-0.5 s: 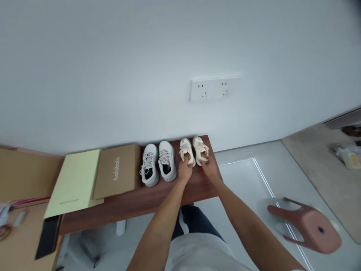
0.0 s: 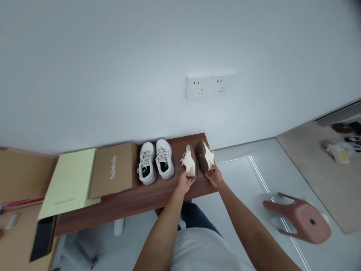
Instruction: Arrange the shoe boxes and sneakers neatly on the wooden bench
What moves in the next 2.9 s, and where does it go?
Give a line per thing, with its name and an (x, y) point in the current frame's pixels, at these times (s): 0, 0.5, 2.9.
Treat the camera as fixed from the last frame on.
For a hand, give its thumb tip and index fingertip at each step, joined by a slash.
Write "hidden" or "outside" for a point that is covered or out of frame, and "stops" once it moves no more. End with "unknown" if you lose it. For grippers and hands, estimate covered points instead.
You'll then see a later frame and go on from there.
white lace-up sneaker: (147, 163) (145, 163) (154, 176)
left hand: (188, 172)/(189, 169) (158, 181)/(153, 173) (100, 192)/(87, 191)
right hand: (212, 164)/(209, 166) (177, 181)/(177, 175) (124, 184)/(134, 175)

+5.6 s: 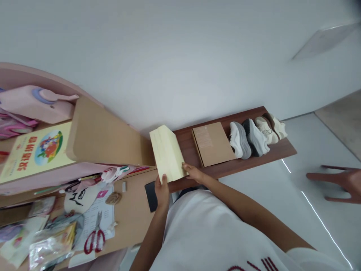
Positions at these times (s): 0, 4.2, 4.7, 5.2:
left hand: (163, 175)/(164, 173) (165, 168)/(169, 168) (163, 171)/(163, 167) (167, 170)/(156, 164)
right hand: (182, 165)/(180, 163) (187, 160)/(186, 161) (187, 161)/(184, 163) (181, 162)/(185, 154)

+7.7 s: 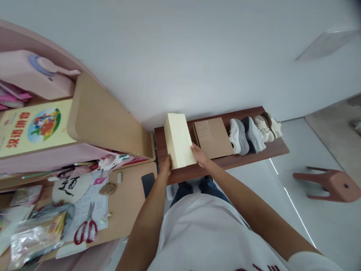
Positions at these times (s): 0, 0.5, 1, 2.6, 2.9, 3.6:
pale yellow shoe box: (179, 141) (173, 142) stops
right hand: (190, 146)/(187, 142) (190, 147)/(190, 142) (180, 149)/(181, 148) unknown

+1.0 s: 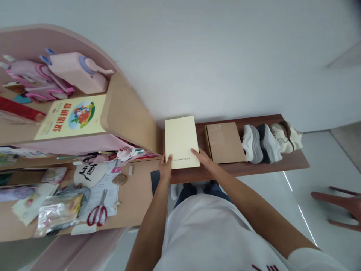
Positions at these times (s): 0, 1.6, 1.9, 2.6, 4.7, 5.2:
brown balabala shoe box: (225, 143) (225, 143) (225, 143) (220, 143) (219, 134) (224, 134)
left hand: (171, 155)/(168, 153) (174, 154)/(169, 152) (175, 151)/(169, 148) (207, 152)/(210, 153) (207, 149)/(205, 148) (211, 149)/(210, 149)

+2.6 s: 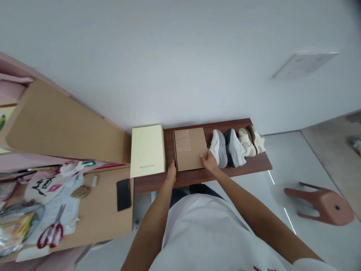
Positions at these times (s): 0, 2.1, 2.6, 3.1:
brown balabala shoe box: (191, 149) (187, 141) (191, 140) (183, 143)
left hand: (175, 160)/(179, 160) (173, 157)/(174, 155) (177, 157)/(177, 156) (172, 159)/(168, 156)
right hand: (202, 155)/(205, 149) (196, 149)/(195, 141) (208, 148)/(207, 142) (196, 153)/(198, 146)

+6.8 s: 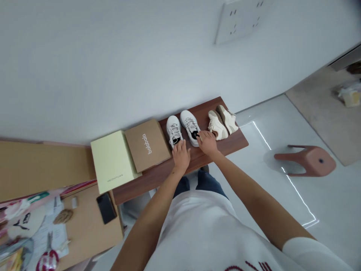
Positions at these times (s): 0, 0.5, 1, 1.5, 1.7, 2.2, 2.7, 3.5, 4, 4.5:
small cream sneaker: (217, 126) (216, 125) (210, 120) (206, 116) (204, 117) (203, 116) (203, 117) (204, 119) (203, 118) (213, 120)
small cream sneaker: (228, 120) (226, 119) (224, 114) (219, 112) (216, 111) (214, 111) (215, 112) (216, 114) (215, 113) hidden
left hand: (189, 150)/(187, 141) (218, 142)/(216, 137) (215, 133)/(214, 129) (212, 129)/(211, 126) (210, 128)/(210, 127) (209, 129)/(209, 127) (210, 129)/(210, 126) (193, 177)/(194, 173) (216, 135)/(207, 128) (216, 128)/(215, 129)
right hand: (198, 138)/(197, 135) (236, 133)/(234, 126) (228, 127)/(226, 123) (223, 124)/(220, 122) (220, 124)/(218, 122) (218, 123)/(216, 122) (218, 124)/(216, 122) (225, 159)/(221, 159) (219, 127)/(218, 120) unknown

